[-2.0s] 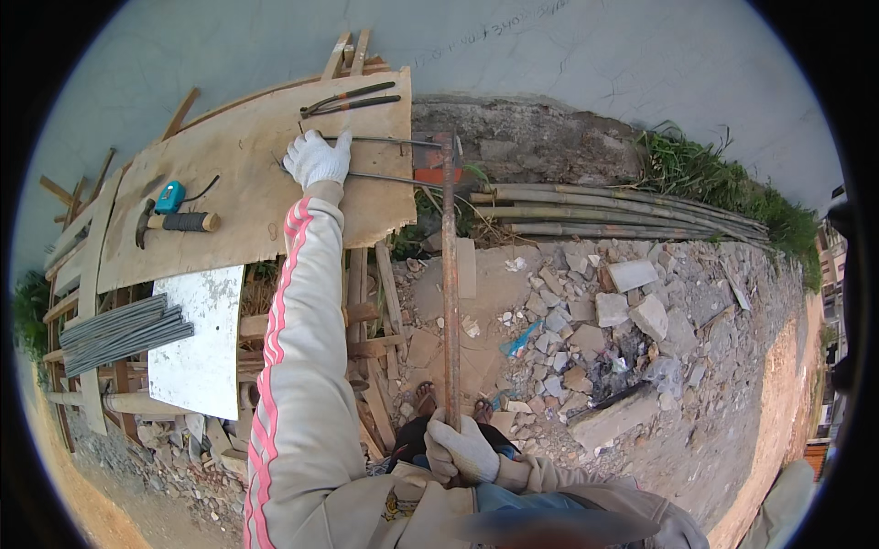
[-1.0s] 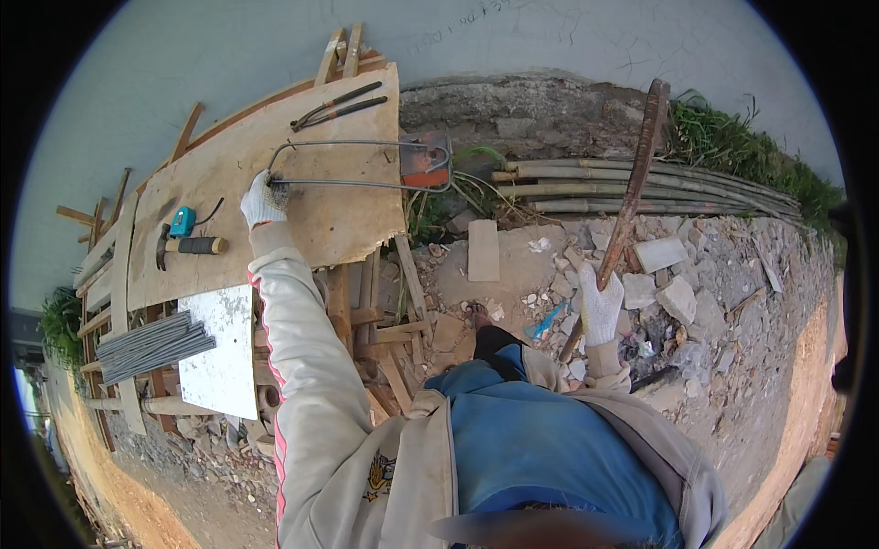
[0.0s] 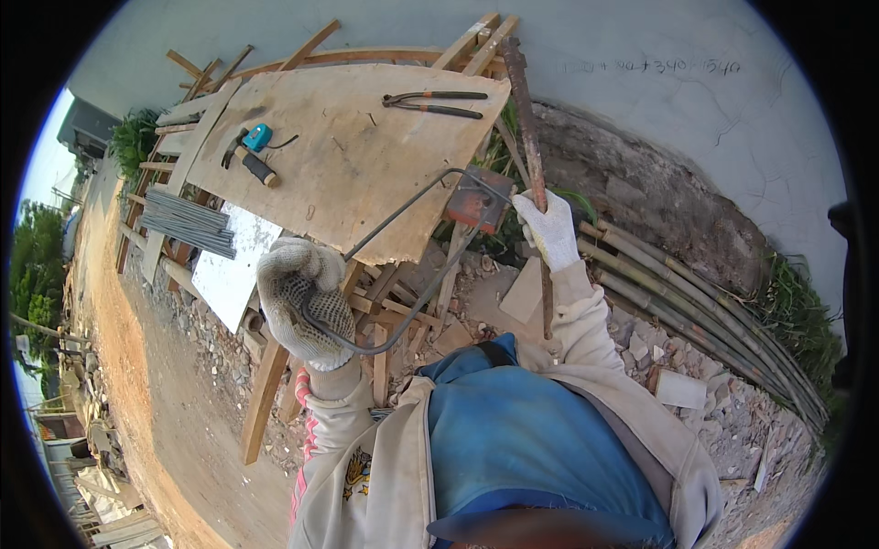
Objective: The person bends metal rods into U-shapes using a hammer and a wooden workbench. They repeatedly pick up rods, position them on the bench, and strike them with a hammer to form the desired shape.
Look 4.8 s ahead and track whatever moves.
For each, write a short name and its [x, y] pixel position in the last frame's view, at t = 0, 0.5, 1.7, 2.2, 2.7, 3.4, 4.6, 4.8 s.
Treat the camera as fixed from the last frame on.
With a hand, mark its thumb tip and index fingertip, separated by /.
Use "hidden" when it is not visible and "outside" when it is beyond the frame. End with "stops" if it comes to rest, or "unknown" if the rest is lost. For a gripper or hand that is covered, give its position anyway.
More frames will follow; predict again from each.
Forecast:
rusty steel bending bar: [537, 185] [532, 180] [554, 192] [536, 190] [531, 191] [604, 248] [579, 191] [578, 191]
steel rod bent into a rectangular loop: [401, 213] [422, 256] [420, 253] [411, 250] [411, 245] [411, 240] [402, 241] [401, 242]
left hand: [271, 291]/[304, 251] [379, 325]/[381, 319] [350, 328]/[362, 339] [351, 324]/[366, 333] [359, 314]/[371, 320] [359, 307]/[368, 313] [347, 311]/[356, 317] [348, 312]/[357, 317]
right hand: [517, 197]/[520, 204] [517, 201]/[526, 208] [528, 218]/[534, 224] [517, 211]/[525, 220] [512, 202]/[521, 209] [607, 272]/[609, 284] [607, 192]/[622, 187] [605, 191]/[620, 186]

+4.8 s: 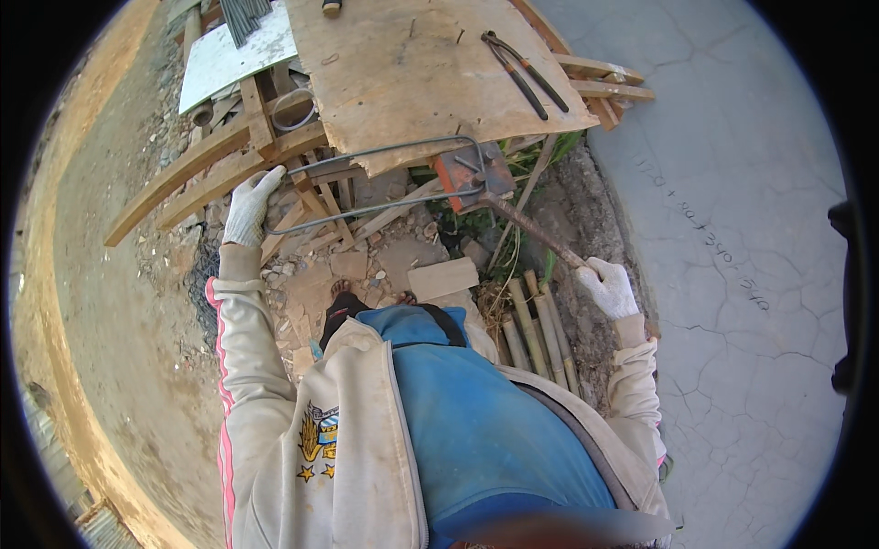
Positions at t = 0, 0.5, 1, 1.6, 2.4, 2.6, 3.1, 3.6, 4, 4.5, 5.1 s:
rusty steel bending bar: [558, 248] [557, 250] [533, 283] [536, 295] [477, 322] [478, 313] [467, 311] [463, 321] [455, 327] [373, 312] [334, 263]
steel rod bent into a rectangular loop: [378, 150] [380, 149] [385, 144] [390, 151] [385, 159] [392, 156] [393, 153] [391, 152] [395, 155] [401, 161] [396, 163]
left hand: [281, 168]/[285, 180] [283, 168]/[285, 181] [288, 162]/[291, 176] [305, 167]/[310, 183] [327, 172]/[327, 189] [325, 169]/[324, 185] [321, 164]/[316, 181] [320, 164]/[316, 180] [332, 170]/[327, 186] [336, 183]/[337, 202] [327, 187]/[326, 208]
right hand: [578, 271]/[593, 279] [577, 273]/[591, 281] [535, 311]/[548, 326] [533, 315]/[539, 329] [427, 420]/[434, 425] [432, 414]/[437, 420] [425, 410]/[428, 417] [415, 426]/[415, 427] [396, 430]/[394, 429] [301, 392]/[291, 395] [251, 302]/[237, 309]

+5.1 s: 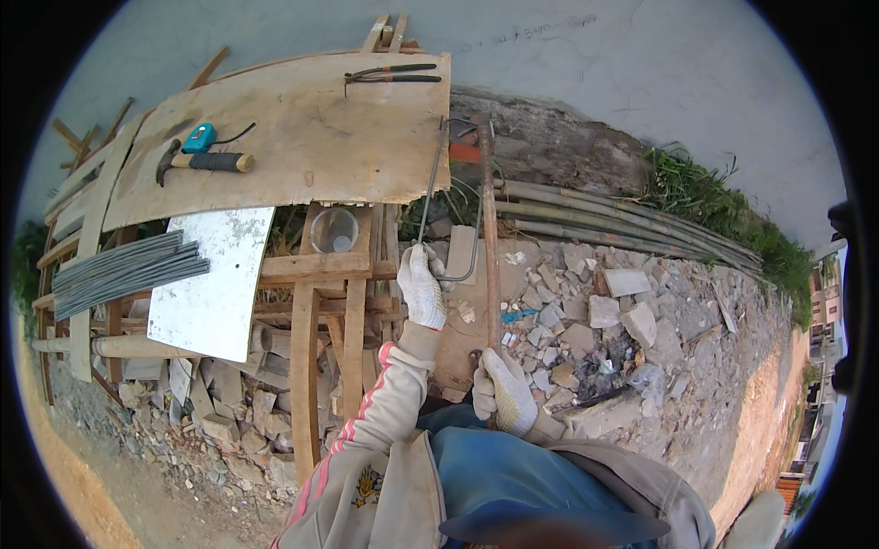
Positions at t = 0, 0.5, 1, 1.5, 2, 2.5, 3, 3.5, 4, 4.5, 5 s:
rusty steel bending bar: [492, 254] [495, 260] [603, 199] hidden hidden hidden hidden hidden [575, 233] [541, 168] [579, 153]
steel rod bent into a rectangular loop: [433, 178] [431, 177] [489, 189] [416, 415] hidden hidden hidden hidden hidden hidden hidden
thin steel rod: hidden hidden hidden hidden hidden hidden hidden [169, 297] [189, 254] [392, 157] [487, 130]
left hand: [415, 245]/[430, 256] [415, 244]/[428, 248] [464, 255]/[467, 259] [426, 428]/[434, 427] [449, 442]/[446, 450] [381, 473]/[379, 464] [150, 287]/[144, 298] [130, 300]/[134, 309] [140, 257]/[147, 255] [436, 152]/[439, 149] [508, 132]/[507, 138]
right hand: [487, 351]/[486, 370] [484, 352]/[491, 369] [581, 313]/[582, 315] [550, 281]/[551, 276] [527, 260]/[527, 251] [525, 258]/[529, 249] [536, 261]/[545, 254] [540, 262]/[552, 257] [561, 226]/[571, 222] [558, 198]/[558, 184] [596, 181]/[599, 179]

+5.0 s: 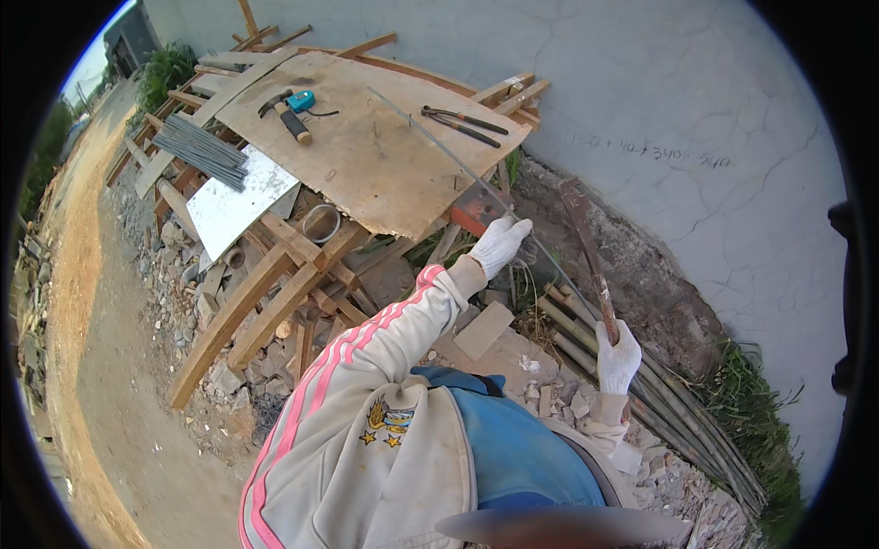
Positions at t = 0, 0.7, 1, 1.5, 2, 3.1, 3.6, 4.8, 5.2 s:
rusty steel bending bar: [602, 285] [591, 281] [583, 272] [584, 276] [595, 275] [582, 227] [582, 235] [580, 258] [558, 297]
thin steel rod: [511, 213] [486, 204] [482, 200] [482, 199] [494, 212] [500, 225] [501, 228] [501, 225] [462, 239]
left hand: [528, 223]/[531, 232] [466, 174]/[458, 173] [446, 167]/[435, 157] [453, 170]/[442, 156] [464, 176]/[444, 156] [462, 175]/[440, 151] [460, 171]/[439, 149] [526, 384]/[523, 405] [390, 365]/[390, 379]
right hand: [601, 324]/[608, 325] [595, 319]/[604, 326] [586, 309]/[595, 315] [580, 319]/[588, 328] [594, 321]/[606, 319] [602, 230]/[611, 227] [600, 241]/[607, 238] [594, 282]/[602, 282] [553, 325]/[571, 334]

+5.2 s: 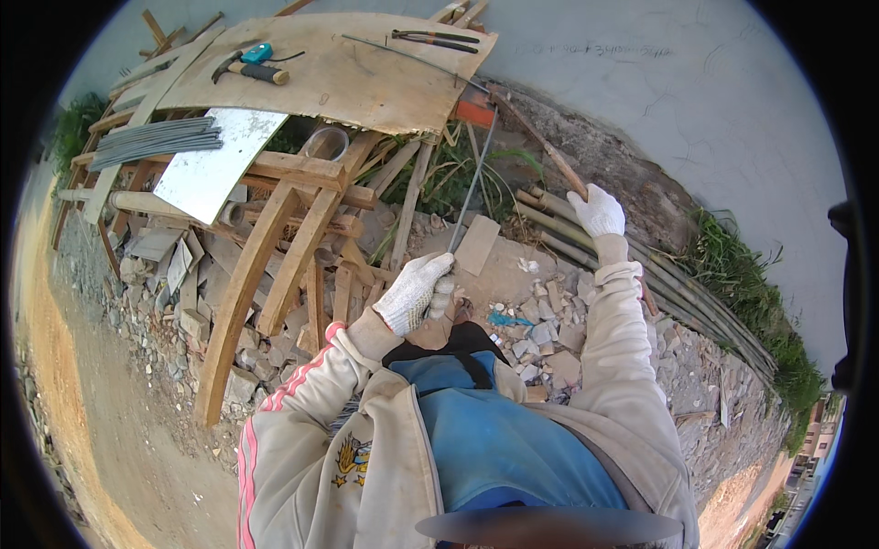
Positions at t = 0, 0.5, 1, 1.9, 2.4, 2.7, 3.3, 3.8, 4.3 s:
rusty steel bending bar: [566, 170] [583, 199] [572, 201] [557, 216] [533, 225] [535, 211] [621, 173] [630, 103] [593, 122]
thin steel rod: [494, 115] [494, 104] [504, 106] [480, 114] [480, 109] [490, 102] outside outside [482, 67]
left hand: [451, 258]/[454, 273] [441, 268]/[444, 281] [433, 273]/[436, 285] [372, 216]/[367, 207] [343, 193]/[340, 187] [358, 223]/[350, 226] [357, 176]/[349, 172] [218, 277]/[212, 264] [359, 226]/[354, 214]
right hand: [571, 194]/[586, 201] [617, 265]/[627, 273] [605, 266]/[615, 276] [569, 283]/[579, 300] [535, 300]/[546, 318] [544, 306]/[558, 320] [559, 274]/[563, 280] [596, 169]/[597, 162] [596, 176]/[601, 181]

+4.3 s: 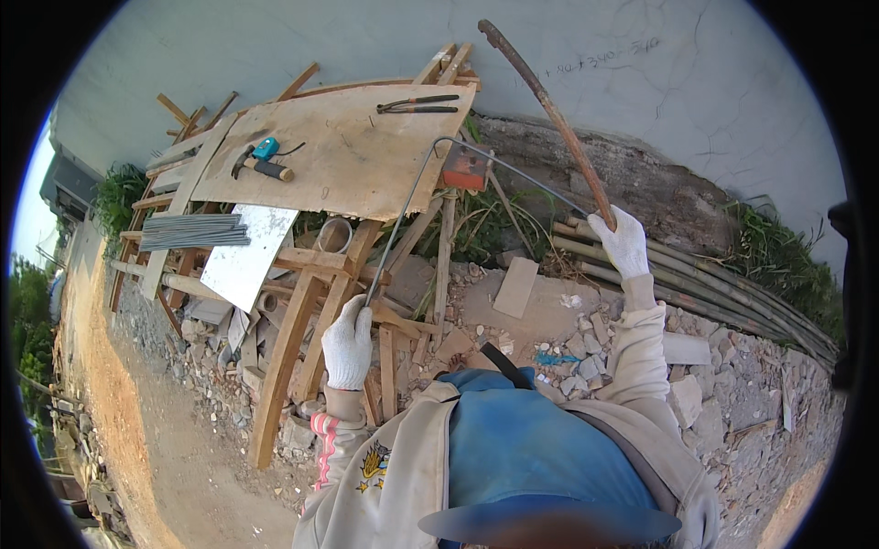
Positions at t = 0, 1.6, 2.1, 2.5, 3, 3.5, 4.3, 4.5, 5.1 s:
rusty steel bending bar: [580, 158] [550, 163] [566, 164] [562, 172] [547, 158] [549, 162] [560, 155] [557, 159] [563, 150]
thin steel rod: [448, 139] [451, 154] [446, 157] [445, 157] [443, 158] [443, 159] [448, 156] stops
left hand: [365, 311]/[362, 299] [436, 179]/[426, 171] [431, 173]/[427, 169] [430, 172]/[426, 168] [429, 173]/[424, 169] [430, 173]/[424, 169] [432, 169]/[427, 166] stops
right hand: [592, 217]/[601, 218] [578, 213]/[593, 218] [613, 208]/[624, 205] [623, 183]/[636, 180] [600, 141]/[607, 135] [604, 145]/[609, 141] [603, 142]/[610, 140] [604, 149]/[614, 148] [617, 134]/[620, 131]

